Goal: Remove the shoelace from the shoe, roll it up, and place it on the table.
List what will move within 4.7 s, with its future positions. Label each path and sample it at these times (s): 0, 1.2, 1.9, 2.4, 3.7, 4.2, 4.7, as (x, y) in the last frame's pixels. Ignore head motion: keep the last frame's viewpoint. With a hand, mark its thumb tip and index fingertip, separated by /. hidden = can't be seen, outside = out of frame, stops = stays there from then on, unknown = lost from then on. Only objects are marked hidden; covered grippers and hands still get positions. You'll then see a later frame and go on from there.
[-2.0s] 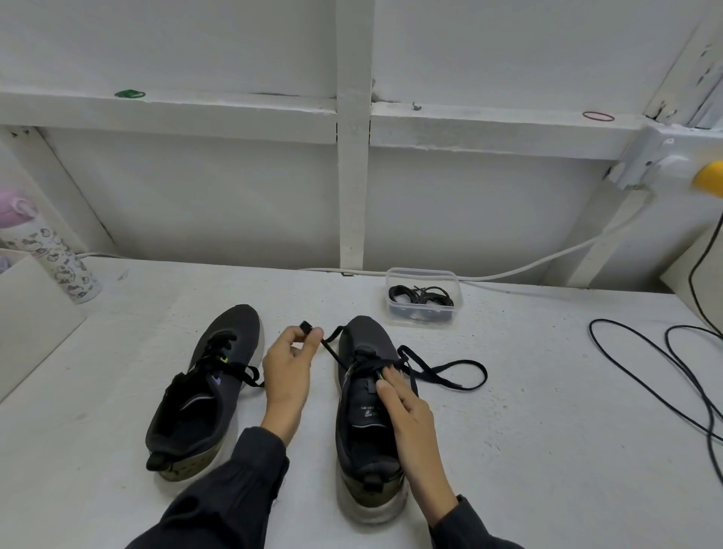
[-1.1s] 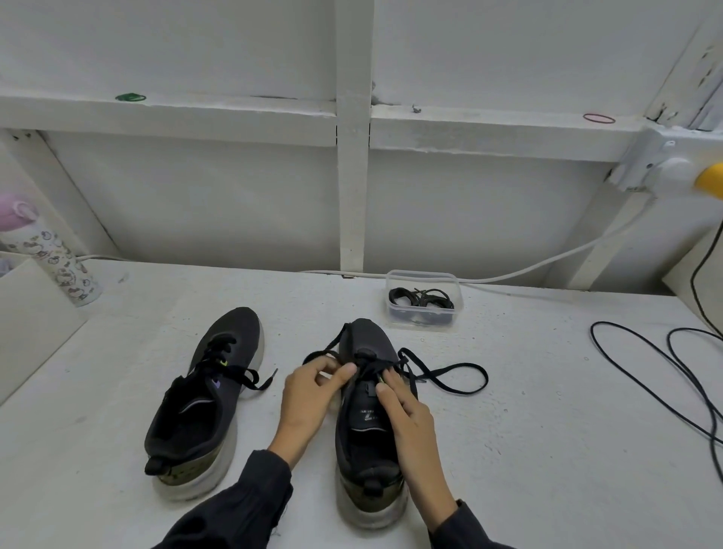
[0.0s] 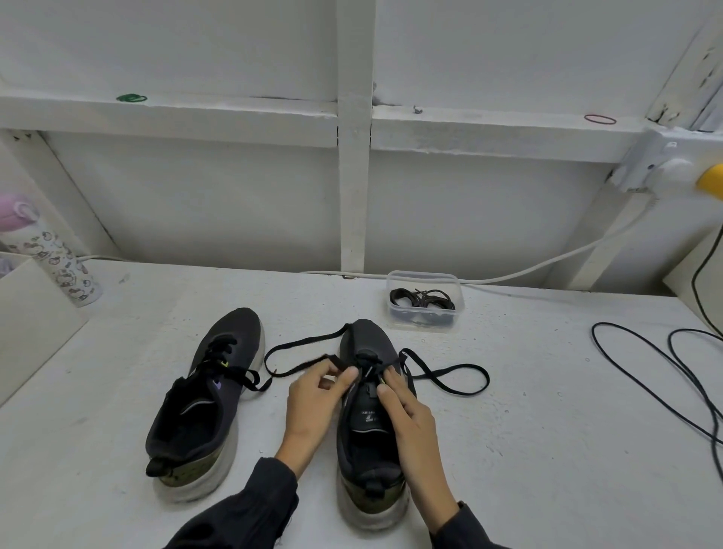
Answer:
black flat shoelace: (375, 364) (358, 358) (331, 348) (329, 349) (368, 360) (368, 360) (376, 357)
left hand: (359, 366)/(349, 380) (347, 369)/(350, 370) (343, 370)/(347, 380) (338, 374)/(346, 379) (326, 362)/(335, 372) (352, 409)/(349, 352) (351, 411)/(353, 356)
right hand: (375, 388)/(380, 365) (361, 377)/(359, 381) (356, 382)/(337, 357) (351, 387)/(340, 366) (389, 378)/(388, 376) (377, 370)/(376, 371) (384, 371)/(385, 369)

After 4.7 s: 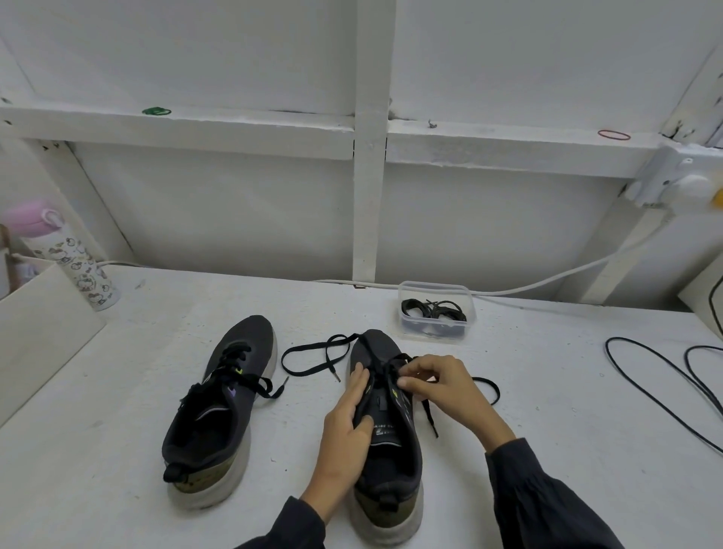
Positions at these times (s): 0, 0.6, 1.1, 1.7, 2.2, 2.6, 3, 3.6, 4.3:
black flat shoelace: (389, 368) (388, 368) (389, 366) (393, 367) (393, 364) (395, 362) (400, 362) (402, 362) (411, 364)
left hand: (363, 421)/(366, 366) (378, 396)/(371, 363) (377, 395)/(371, 365) stops
right hand: (396, 382)/(398, 380) (398, 365)/(399, 371) (404, 357)/(402, 366) (391, 382)/(397, 383) (393, 378)/(402, 384) (390, 380)/(401, 387) (405, 356)/(412, 369) (387, 371)/(407, 386) (414, 349)/(422, 359)

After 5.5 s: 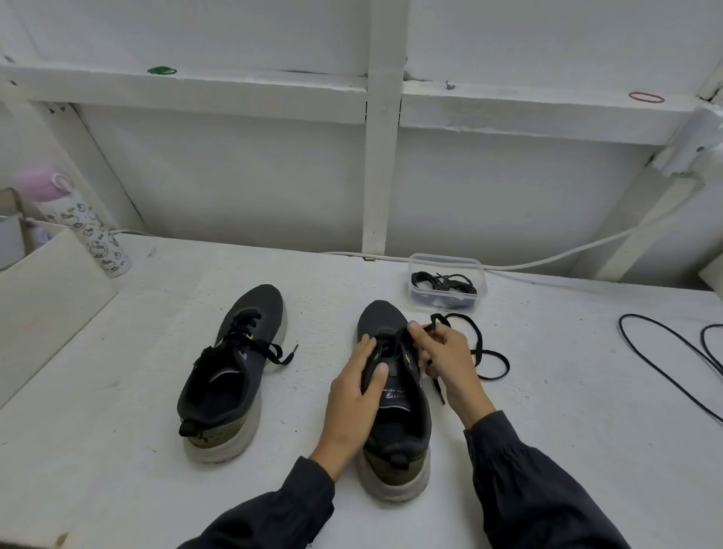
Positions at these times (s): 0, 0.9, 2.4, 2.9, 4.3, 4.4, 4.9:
left hand: (385, 365)/(377, 335) (398, 338)/(399, 346) (401, 350)/(403, 345) (399, 337)/(400, 337) (375, 321)/(370, 327) (379, 319)/(375, 323) (367, 328)/(363, 335)
right hand: (408, 324)/(414, 340) (410, 343)/(406, 353) (407, 343)/(409, 354) (410, 340)/(412, 353) (387, 358)/(391, 331) (388, 358)/(391, 332) (390, 359)/(389, 339)

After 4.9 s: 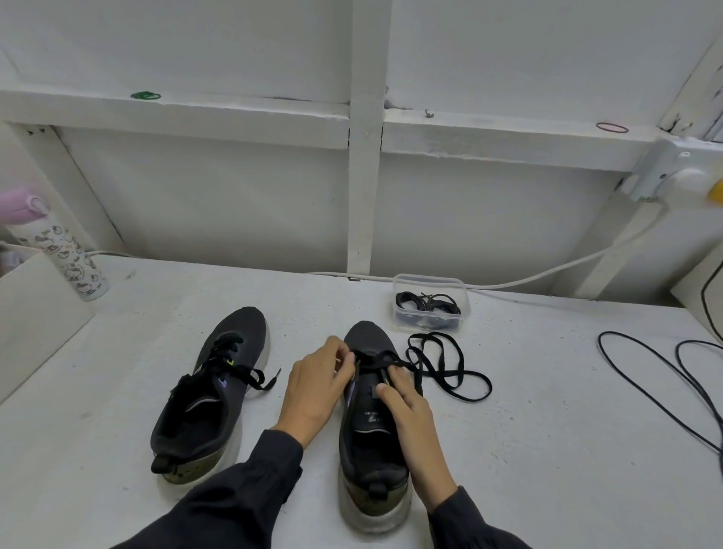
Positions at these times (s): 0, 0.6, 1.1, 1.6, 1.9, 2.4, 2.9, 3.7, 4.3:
black flat shoelace: (427, 363) (423, 364) (416, 364) (408, 360) (400, 358) (399, 360) (396, 361) (387, 360) (386, 360)
left hand: (351, 351)/(347, 358) (351, 354)/(349, 365) (351, 352)/(345, 367) (360, 362)/(351, 372) (319, 314)/(320, 329) (326, 324)/(326, 330) (350, 350)/(345, 363) (321, 316)/(320, 327) (327, 326)/(325, 339)
right hand: (374, 383)/(373, 362) (376, 385)/(386, 358) stops

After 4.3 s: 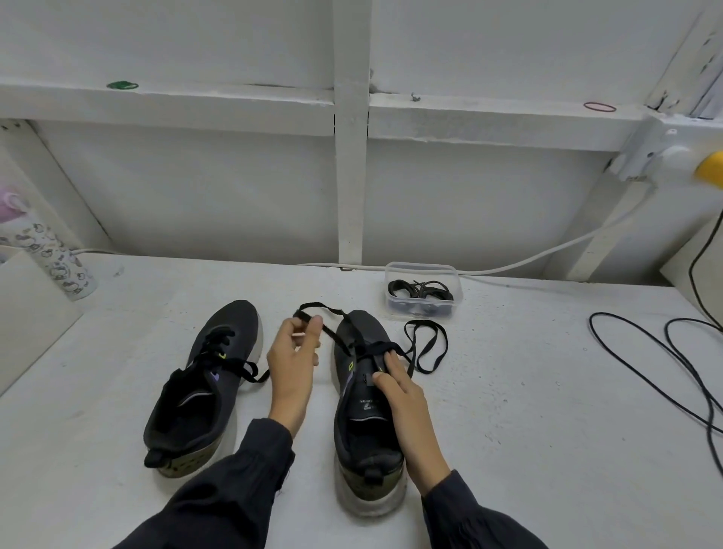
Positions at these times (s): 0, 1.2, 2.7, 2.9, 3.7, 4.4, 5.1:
black flat shoelace: (378, 348) (371, 348) (339, 334) (338, 334) (337, 335) (338, 333) (364, 348)
left hand: (318, 316)/(317, 329) (334, 336)/(333, 341) (337, 350)/(335, 361) (333, 350)/(332, 362) (333, 352)/(334, 357) (326, 342)/(333, 348) (356, 354)/(325, 329)
right hand: (372, 371)/(383, 346) (370, 372)/(383, 346) (360, 355)/(352, 359) (358, 351)/(350, 357) (335, 352)/(350, 368) (340, 352)/(345, 362) (382, 355)/(378, 350)

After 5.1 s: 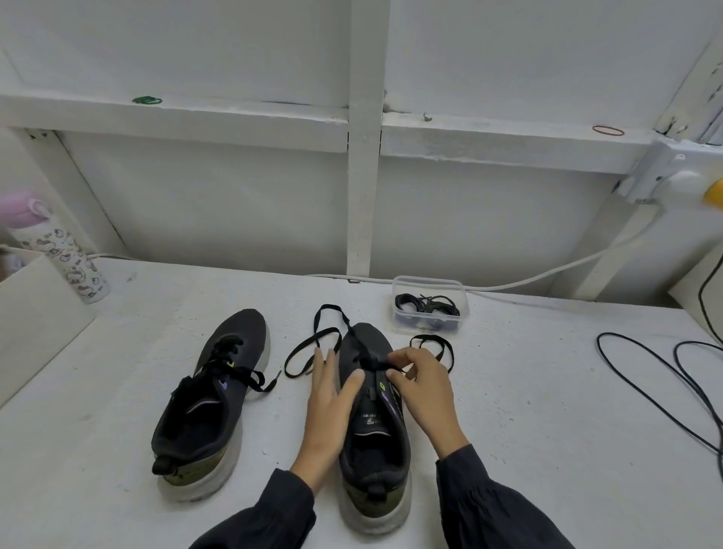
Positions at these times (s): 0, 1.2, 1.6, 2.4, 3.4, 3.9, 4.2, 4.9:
black flat shoelace: (371, 361) (372, 358) (370, 357) (376, 348) (380, 352) (384, 348) (394, 347) (401, 349)
left hand: (363, 367)/(332, 341) (379, 386)/(353, 344) (380, 389)/(357, 344) (378, 390)/(355, 346) stops
right hand: (388, 369)/(384, 364) (387, 367)/(388, 363) (384, 364)/(385, 366) (396, 345)/(397, 348) (385, 362)/(393, 366) (389, 354)/(397, 360) (415, 331)/(421, 336) (427, 312)/(428, 320)

